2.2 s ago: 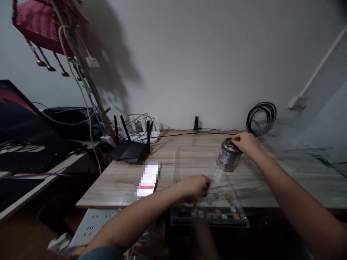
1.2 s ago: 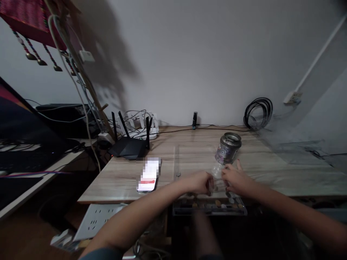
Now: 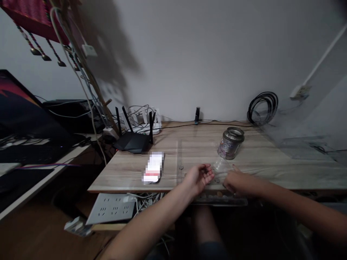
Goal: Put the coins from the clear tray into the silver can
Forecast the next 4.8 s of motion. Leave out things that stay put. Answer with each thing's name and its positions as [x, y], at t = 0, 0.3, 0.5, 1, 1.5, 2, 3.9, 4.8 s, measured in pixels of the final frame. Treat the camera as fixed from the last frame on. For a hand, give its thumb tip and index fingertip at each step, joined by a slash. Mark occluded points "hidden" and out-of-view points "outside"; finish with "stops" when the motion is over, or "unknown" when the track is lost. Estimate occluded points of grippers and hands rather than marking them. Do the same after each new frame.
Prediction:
handful of coins: [205, 173] [209, 175] [203, 173] [184, 171] [186, 173] [182, 174] [197, 178] [200, 177]
left hand: [206, 166]/[209, 165] [205, 167]/[212, 168] [202, 166]/[204, 167] [184, 162]/[185, 161] [186, 164]/[185, 167] [185, 165]/[185, 167] [198, 173]/[198, 170] [198, 169]/[201, 169]
right hand: [237, 190]/[234, 193] [215, 174]/[213, 172] [213, 173]/[208, 167] [209, 197]/[204, 198] [199, 166]/[198, 165] [214, 180]/[212, 178] unknown

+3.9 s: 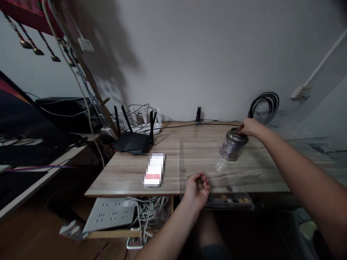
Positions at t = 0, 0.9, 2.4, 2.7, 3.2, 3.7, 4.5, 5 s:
handful of coins: [201, 181] [204, 180] [203, 179] [204, 180] [241, 127] [235, 130] [238, 131] hidden
left hand: [202, 175]/[202, 173] [201, 171]/[205, 172] [200, 171]/[203, 172] [201, 172]/[206, 173] [202, 173]/[209, 171] [202, 173]/[209, 170] [201, 171]/[209, 170] [203, 169]/[212, 169]

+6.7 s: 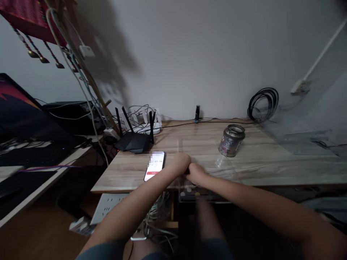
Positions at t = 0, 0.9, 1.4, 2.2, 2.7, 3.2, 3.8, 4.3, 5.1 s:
small shiny coin: hidden hidden hidden hidden hidden [208, 155] [233, 129] hidden hidden
left hand: [184, 166]/[186, 164] [205, 150]/[204, 145] [207, 157]/[208, 157] [192, 183]/[197, 183] [190, 181]/[194, 180] [209, 153]/[206, 152] [198, 170]/[200, 170] [197, 189]/[202, 187] [192, 195]/[200, 198]
right hand: [183, 175]/[186, 171] [233, 128]/[233, 128] [237, 126]/[236, 126] [200, 184]/[199, 181] [231, 125]/[232, 125] [227, 131]/[224, 130] [233, 128]/[236, 129] [212, 193]/[207, 190] [233, 190]/[223, 193]

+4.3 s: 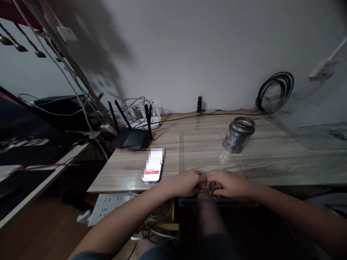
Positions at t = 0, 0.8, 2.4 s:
left hand: [199, 191]/[205, 188] [193, 198]/[202, 201] [186, 188]/[187, 188]
right hand: [216, 195]/[210, 191] [239, 193]/[228, 195] unknown

